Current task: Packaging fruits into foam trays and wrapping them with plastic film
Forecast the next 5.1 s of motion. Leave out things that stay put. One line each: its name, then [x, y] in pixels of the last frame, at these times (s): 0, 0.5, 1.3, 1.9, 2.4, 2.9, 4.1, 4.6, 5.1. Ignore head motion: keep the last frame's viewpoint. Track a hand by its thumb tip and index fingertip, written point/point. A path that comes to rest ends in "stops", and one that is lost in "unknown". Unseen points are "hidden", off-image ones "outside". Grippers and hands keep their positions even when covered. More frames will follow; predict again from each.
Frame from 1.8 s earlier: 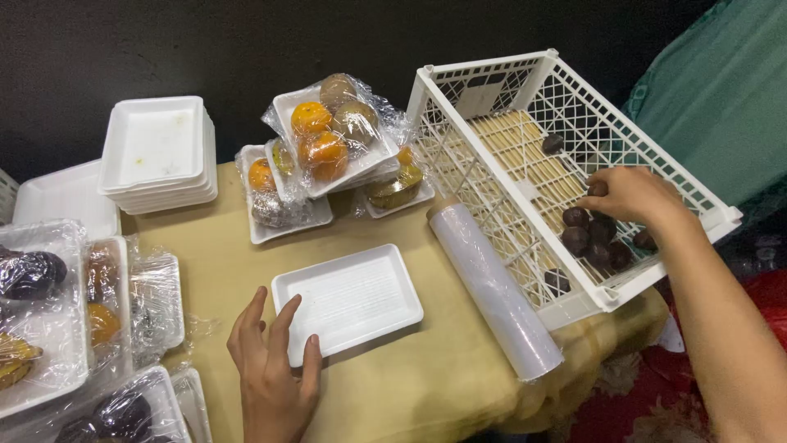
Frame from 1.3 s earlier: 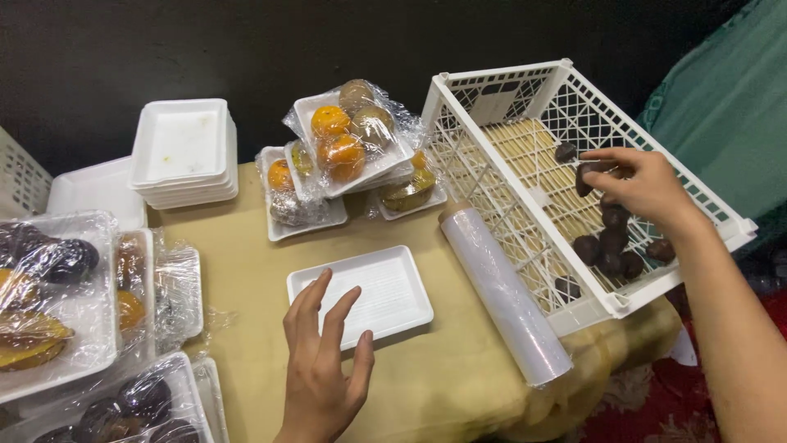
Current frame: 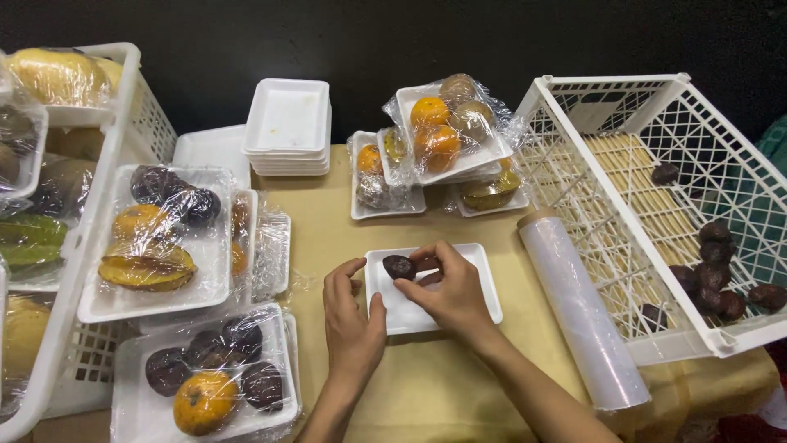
dark brown salak fruit: [682, 279] [682, 279] [682, 279] [682, 279] [686, 284] [699, 224] [398, 296] stops
left hand: [374, 299]/[363, 264] [372, 308]/[371, 266] [381, 301]/[368, 262] [436, 310]/[433, 276] [487, 331]/[489, 300] [504, 333]/[514, 310] [371, 300]/[370, 275] [372, 304]/[367, 273] [426, 308]/[433, 293]
right hand: [398, 283]/[414, 262] [392, 282]/[394, 259] [469, 284]/[475, 261] [711, 227]/[710, 208] [665, 275]/[675, 263] [723, 234]/[711, 189] [405, 313]/[406, 277] [397, 314]/[408, 268] [737, 222]/[742, 201]

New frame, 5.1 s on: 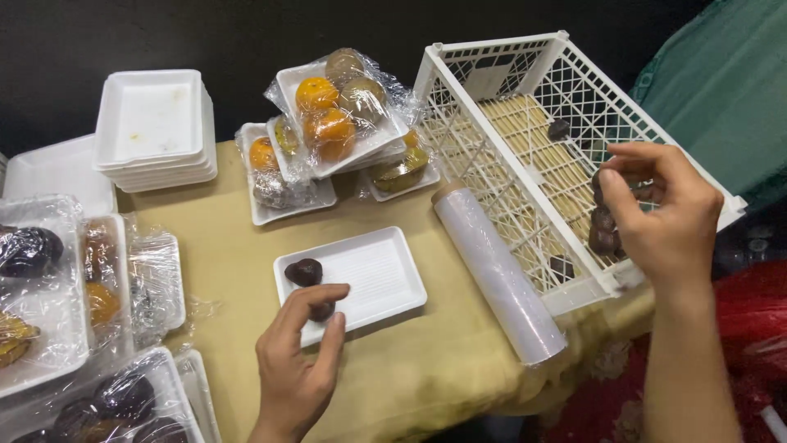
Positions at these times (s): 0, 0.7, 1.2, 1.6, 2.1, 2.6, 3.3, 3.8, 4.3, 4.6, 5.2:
dark brown salak fruit: hidden [579, 213] [516, 210] [444, 217] [353, 260] [341, 263] stops
dark brown salak fruit: hidden hidden hidden [607, 180] [607, 180] [607, 180] [607, 180] [607, 180] [604, 178] [608, 143] [525, 189]
left hand: [338, 314]/[343, 296] [497, 300]/[503, 286] [504, 306]/[501, 237] [443, 314]/[431, 242] [304, 306]/[300, 284] [324, 318]/[313, 299] [343, 310]/[339, 288] [402, 322]/[404, 306] [409, 323]/[412, 307] [419, 322]/[422, 304] [430, 340]/[433, 300]
right hand: [611, 171]/[613, 151] [578, 216]/[567, 191] [535, 238]/[541, 170] [461, 242]/[458, 193] [359, 274]/[359, 246] [348, 269]/[345, 249] [438, 271]/[432, 234] [643, 148]/[647, 142] [606, 185]/[601, 186] [604, 142]/[603, 126] [541, 216]/[537, 162]

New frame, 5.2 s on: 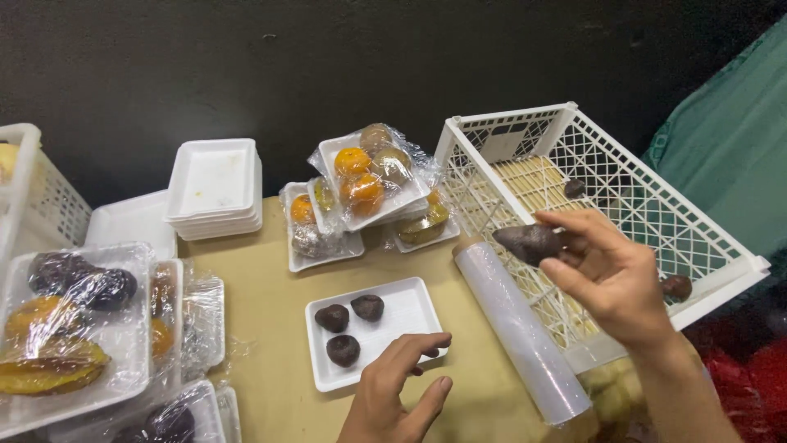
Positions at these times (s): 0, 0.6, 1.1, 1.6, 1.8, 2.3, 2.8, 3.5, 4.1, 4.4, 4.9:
dark brown salak fruit: [529, 242] [393, 330] [379, 340] stops
dark brown salak fruit: hidden [615, 281] [615, 281] [615, 281] [620, 280] [627, 278] [606, 227] [423, 310] [404, 326] stops
roll of plastic film: [520, 330] [520, 330] [520, 330] [520, 330] [520, 330] [520, 330] [520, 330] [520, 330] [520, 330] [506, 324] [493, 339]
left hand: [445, 380]/[448, 342] [351, 354]/[348, 331] [352, 362]/[349, 347] [369, 356]/[368, 338] [388, 358]/[393, 344] [444, 372]/[448, 361] [456, 369]/[460, 355] [362, 355]/[365, 342] [384, 364]/[384, 351] [386, 364]/[388, 352] [409, 375]/[413, 363]
right hand: [546, 266]/[540, 220] [402, 351]/[394, 319] [386, 358]/[383, 331] [474, 315]/[470, 299] [604, 239]/[601, 228] [609, 270]/[648, 267] [602, 229]/[592, 213] [423, 326]/[420, 297] [413, 339]/[399, 317] [509, 303]/[514, 298] [482, 329]/[494, 289]

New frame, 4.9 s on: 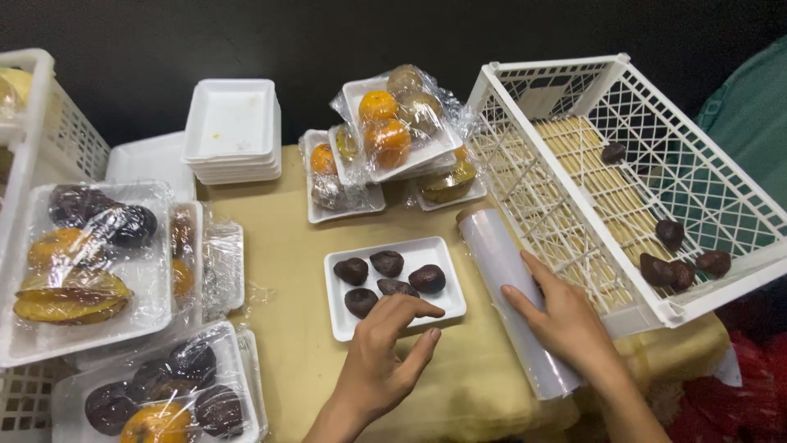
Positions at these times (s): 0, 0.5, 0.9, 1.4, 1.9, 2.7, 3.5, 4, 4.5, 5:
roll of plastic film: [518, 302] [520, 302] [492, 302] [473, 296] [474, 288] [479, 282] [505, 251] [485, 270] [482, 293] [495, 276]
left hand: [434, 329]/[438, 318] [457, 327]/[460, 302] [445, 260]/[443, 251] [413, 257]/[416, 262] [411, 275]/[410, 259] [412, 279]/[409, 286] [436, 331]/[425, 344] [424, 296]/[432, 272] [372, 295]/[362, 245] [338, 302]/[318, 257]
right hand: [508, 291]/[523, 252] [519, 295]/[538, 256] [497, 305]/[517, 253] [467, 304]/[498, 245] [463, 297]/[502, 237] [466, 286]/[484, 240] [495, 252]/[543, 197] [473, 279]/[487, 225] [485, 306]/[465, 270] [495, 295]/[488, 252]

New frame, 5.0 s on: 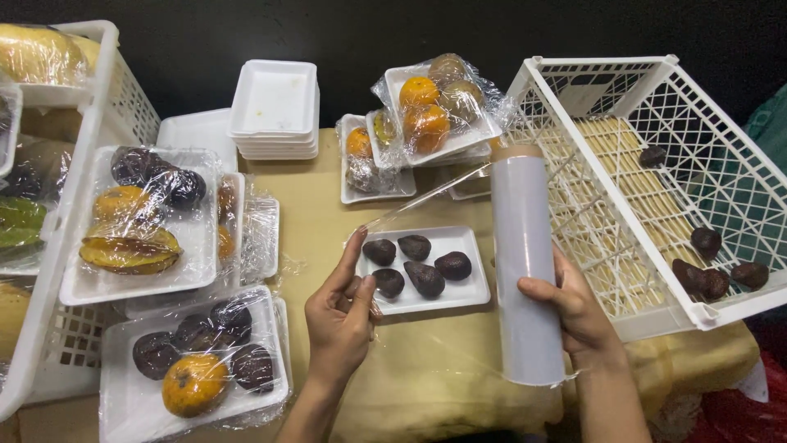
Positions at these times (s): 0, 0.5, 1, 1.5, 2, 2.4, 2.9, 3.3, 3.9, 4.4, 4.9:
white foam tray: [423, 271] [423, 271] [423, 271] [423, 271] [423, 271] [423, 271] [423, 271] [423, 271] [424, 259] [435, 258] [446, 253]
dark brown salak fruit: [380, 251] [380, 251] [380, 251] [380, 251] [380, 251] [380, 251] [380, 251] [380, 251] [383, 239] [393, 239] [402, 231]
dark brown salak fruit: [387, 283] [387, 283] [387, 283] [387, 283] [387, 283] [387, 283] [387, 283] [387, 283] [392, 272] [400, 274] [412, 267]
dark brown salak fruit: [414, 247] [414, 247] [414, 247] [414, 247] [414, 247] [414, 247] [414, 247] [414, 247] [420, 236] [431, 236] [440, 230]
dark brown salak fruit: [424, 279] [424, 279] [424, 279] [424, 279] [424, 279] [424, 279] [424, 279] [424, 279] [430, 269] [440, 269] [451, 266]
dark brown salak fruit: [453, 266] [453, 266] [453, 266] [453, 266] [453, 266] [453, 266] [453, 266] [453, 266] [462, 258] [471, 256] [482, 252]
left hand: [372, 276]/[356, 232] [340, 279]/[324, 233] [320, 278]/[312, 236] [307, 294]/[300, 236] [320, 298]/[311, 252] [342, 287]/[321, 245] [410, 268]/[368, 232] [410, 275]/[356, 240] [381, 260]/[351, 229] [382, 256]/[368, 229] [411, 251]/[385, 222]
right hand: [525, 283]/[518, 243] [512, 260]/[544, 203] [519, 251]/[536, 201] [511, 265]/[539, 220] [511, 265]/[525, 224] [508, 267]/[526, 227] [498, 264]/[519, 219] [457, 270]/[479, 239] [488, 266]/[500, 233] [502, 265]/[513, 230] [513, 262]/[525, 227]

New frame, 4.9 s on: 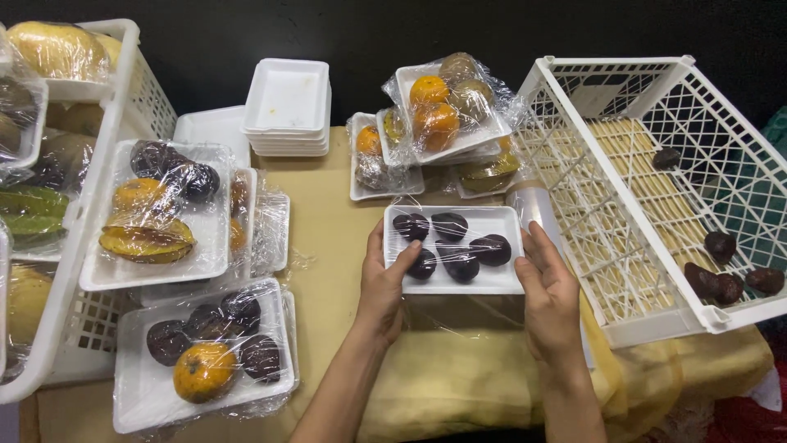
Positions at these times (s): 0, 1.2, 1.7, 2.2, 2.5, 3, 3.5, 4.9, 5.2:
white foam tray: [454, 250] [453, 238] [418, 238] [399, 236] [399, 236] [401, 234] [397, 220] [432, 228] [427, 227]
dark brown salak fruit: [411, 226] [390, 216] [360, 215] [342, 213] [340, 214] [341, 213] [330, 203] [379, 201] [380, 197]
dark brown salak fruit: [419, 262] [401, 264] [370, 262] [351, 260] [347, 261] [349, 260] [341, 252] [383, 247] [382, 246]
dark brown salak fruit: [449, 226] [442, 207] [409, 207] [393, 205] [392, 205] [392, 204] [383, 191] [426, 202] [427, 200]
dark brown salak fruit: [459, 262] [455, 256] [421, 253] [402, 252] [401, 252] [401, 252] [395, 241] [435, 245] [434, 243]
dark brown salak fruit: [491, 250] [499, 234] [462, 233] [446, 231] [445, 231] [445, 231] [443, 214] [477, 230] [476, 233]
roll of plastic film: [546, 252] [496, 315] [458, 314] [442, 303] stops
left hand: [419, 247]/[393, 217] [378, 235]/[384, 218] [348, 234]/[354, 218] [330, 233]/[336, 212] [327, 233]/[333, 217] [329, 232]/[336, 214] [318, 223]/[329, 205] [330, 233]/[385, 208] [324, 233]/[386, 205]
right hand: [521, 261]/[535, 226] [508, 286]/[507, 274] [472, 284]/[470, 282] [499, 373]/[463, 355] [481, 362]/[501, 373] [477, 362]/[488, 362] [565, 282]/[556, 280] [493, 216]/[468, 220] [490, 212]/[460, 219]

